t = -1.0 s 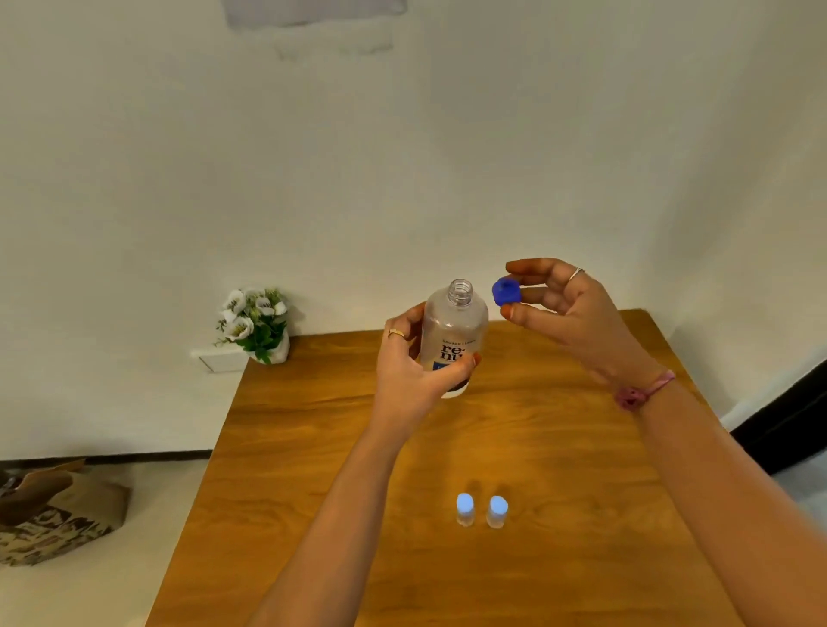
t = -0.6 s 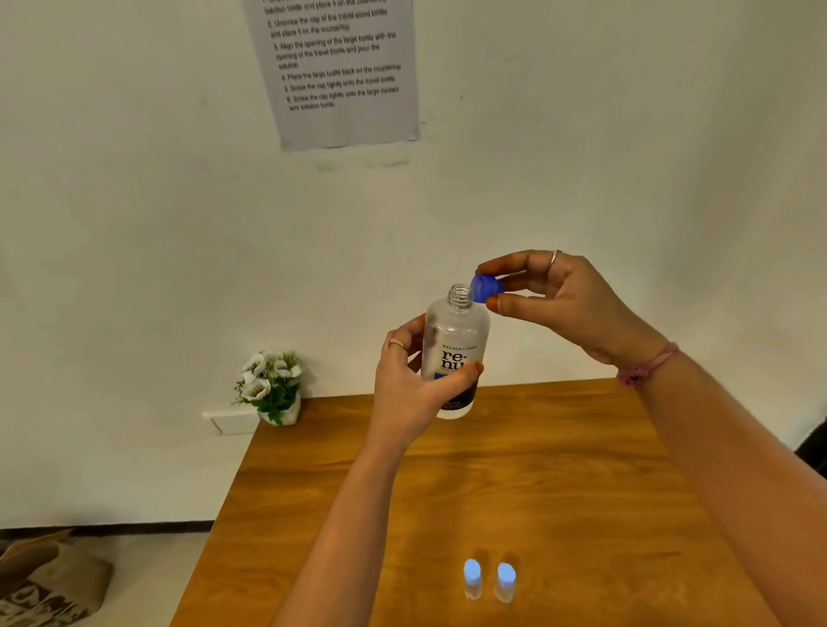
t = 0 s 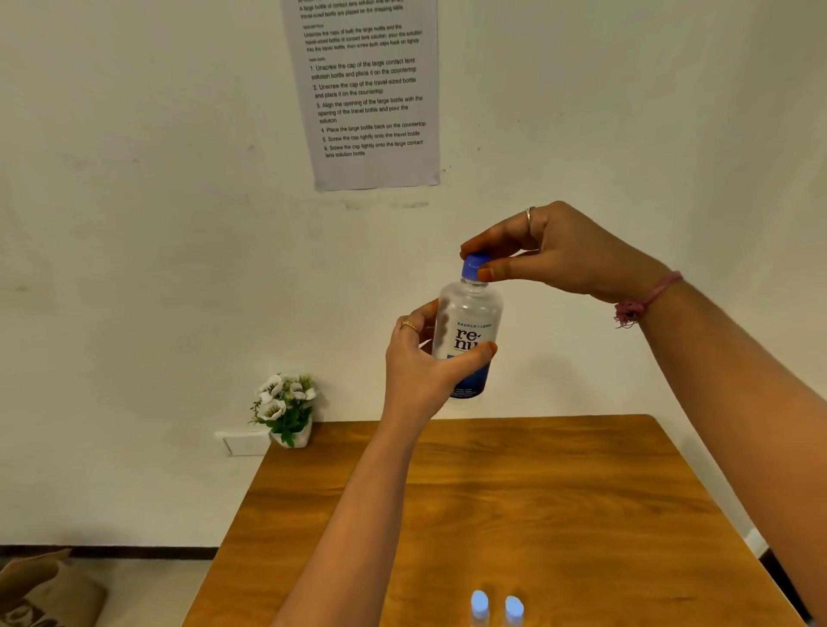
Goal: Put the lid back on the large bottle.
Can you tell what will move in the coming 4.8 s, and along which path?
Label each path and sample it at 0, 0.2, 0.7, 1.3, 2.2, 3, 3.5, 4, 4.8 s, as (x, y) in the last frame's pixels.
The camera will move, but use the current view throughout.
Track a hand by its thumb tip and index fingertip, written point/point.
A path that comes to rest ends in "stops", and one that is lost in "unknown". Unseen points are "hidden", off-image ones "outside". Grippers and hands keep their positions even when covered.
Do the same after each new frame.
large clear contact lens solution bottle: (467, 340) (466, 347) (467, 359) (462, 369) (460, 375) (457, 380) (460, 385) stops
dark blue bottle cap: (476, 268) (475, 275) (474, 289) (470, 300) (468, 311) (459, 313) (461, 322) (468, 324) (461, 327)
left hand: (488, 344)/(443, 300) (489, 350)/(443, 308) (489, 360)/(445, 320) (484, 369)/(444, 332) (483, 375)/(439, 336) (480, 377)/(436, 344) (484, 383)/(440, 350) (487, 387)/(446, 351) (484, 389)/(441, 356)
right hand: (479, 272)/(462, 246) (468, 283)/(463, 257) (473, 285)/(466, 273) (451, 305)/(468, 297) (476, 313)/(448, 303) (439, 323)/(456, 311) (456, 330)/(461, 318) (478, 328)/(444, 315) (474, 348)/(466, 302)

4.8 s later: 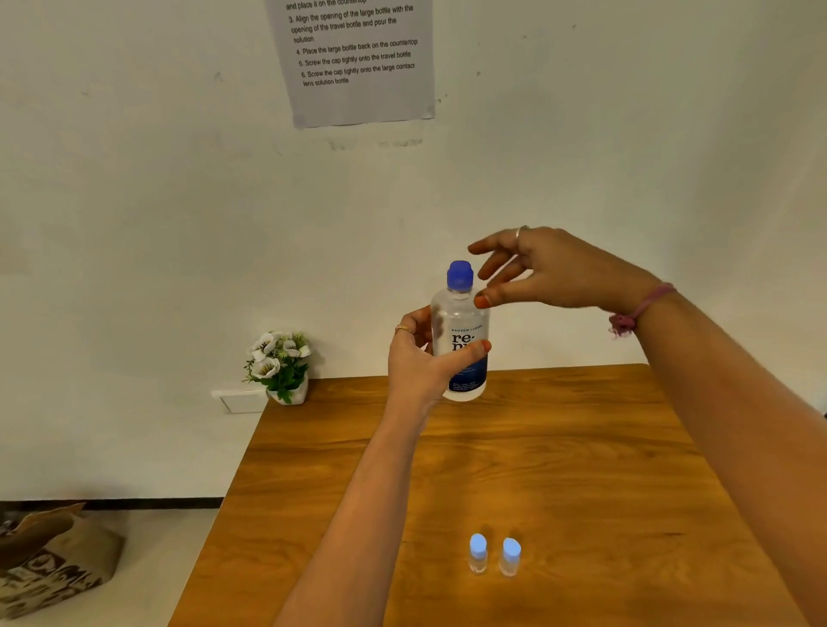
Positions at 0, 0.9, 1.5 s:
large clear contact lens solution bottle: (460, 341) (488, 446) (488, 483)
dark blue bottle cap: (460, 275) (485, 414) (487, 461)
left hand: (484, 340)/(438, 307) (484, 453)/(473, 431) (484, 500)/(467, 466)
right hand: (474, 297)/(465, 247) (495, 460)/(498, 421) (511, 499)/(501, 462)

